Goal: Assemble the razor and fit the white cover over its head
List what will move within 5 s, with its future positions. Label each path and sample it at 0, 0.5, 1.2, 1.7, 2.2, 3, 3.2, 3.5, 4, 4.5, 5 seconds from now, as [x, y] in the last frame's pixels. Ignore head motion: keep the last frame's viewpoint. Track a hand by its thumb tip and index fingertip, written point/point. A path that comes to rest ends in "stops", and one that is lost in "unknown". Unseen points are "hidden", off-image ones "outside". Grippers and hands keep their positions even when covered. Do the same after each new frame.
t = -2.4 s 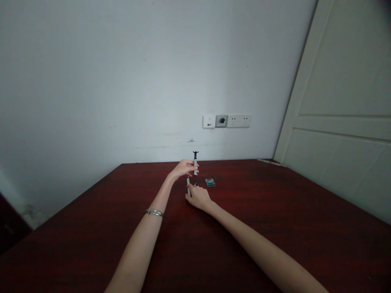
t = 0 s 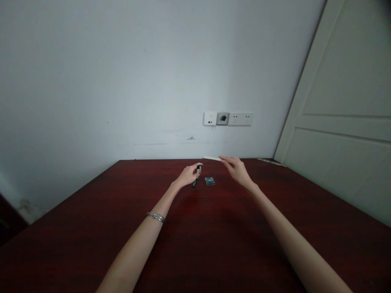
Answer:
white toothbrush with dark bristles: [219, 160] [215, 164] [216, 166] [219, 165] [225, 160] [216, 166] [215, 166] [210, 166] [214, 164] stops
right hand: [223, 162]/[219, 158] [220, 166]/[214, 160] [219, 169]/[215, 163] [222, 167]/[217, 162] [225, 164]/[221, 160] [218, 168]/[214, 169] [217, 167]/[211, 162] stops

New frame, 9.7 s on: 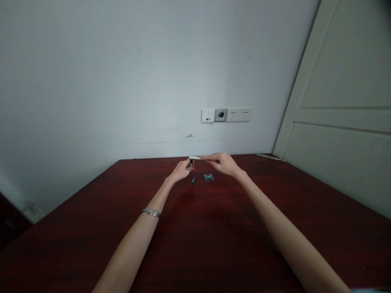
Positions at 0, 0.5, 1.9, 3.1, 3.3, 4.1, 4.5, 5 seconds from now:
silver and black razor handle: [192, 164] [193, 167] stops
white toothbrush with dark bristles: [205, 160] [213, 153] [207, 158] [209, 157] [208, 158] [209, 157] [213, 168] [205, 174]
left hand: [191, 168]/[194, 167] [196, 171]/[194, 168] [200, 174]/[196, 170] stops
right hand: [209, 160]/[201, 157] [214, 155]/[209, 152] [210, 159]/[204, 156] [210, 159]/[205, 156] [210, 159]/[204, 156] [209, 160]/[204, 152] [210, 167]/[209, 161] [202, 170]/[200, 171]

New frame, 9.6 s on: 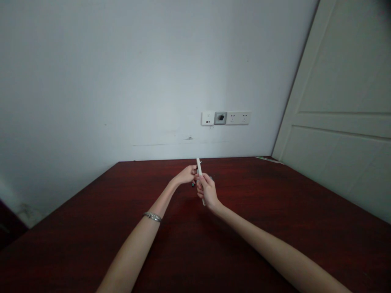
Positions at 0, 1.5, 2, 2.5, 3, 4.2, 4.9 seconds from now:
white toothbrush with dark bristles: [201, 179] [207, 168] [208, 166] [207, 168] [209, 167] [206, 165] [209, 166]
right hand: [198, 176]/[197, 179] [205, 168]/[211, 174] [205, 166]/[211, 171] [206, 166]/[210, 172] [206, 166]/[211, 173] [203, 164]/[209, 170] [210, 164]/[207, 156]

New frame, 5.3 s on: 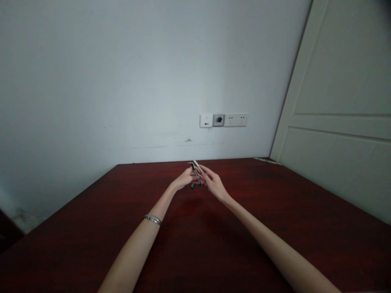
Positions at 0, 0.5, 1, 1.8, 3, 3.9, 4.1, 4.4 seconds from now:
white toothbrush with dark bristles: [202, 173] [204, 172] [206, 172] stops
left hand: [202, 178]/[201, 172] [204, 178]/[202, 173] [204, 179]/[201, 174] [201, 179]/[200, 174] [199, 180]/[198, 174] [198, 177]/[198, 175] [196, 176]/[196, 174] [194, 176]/[196, 175]

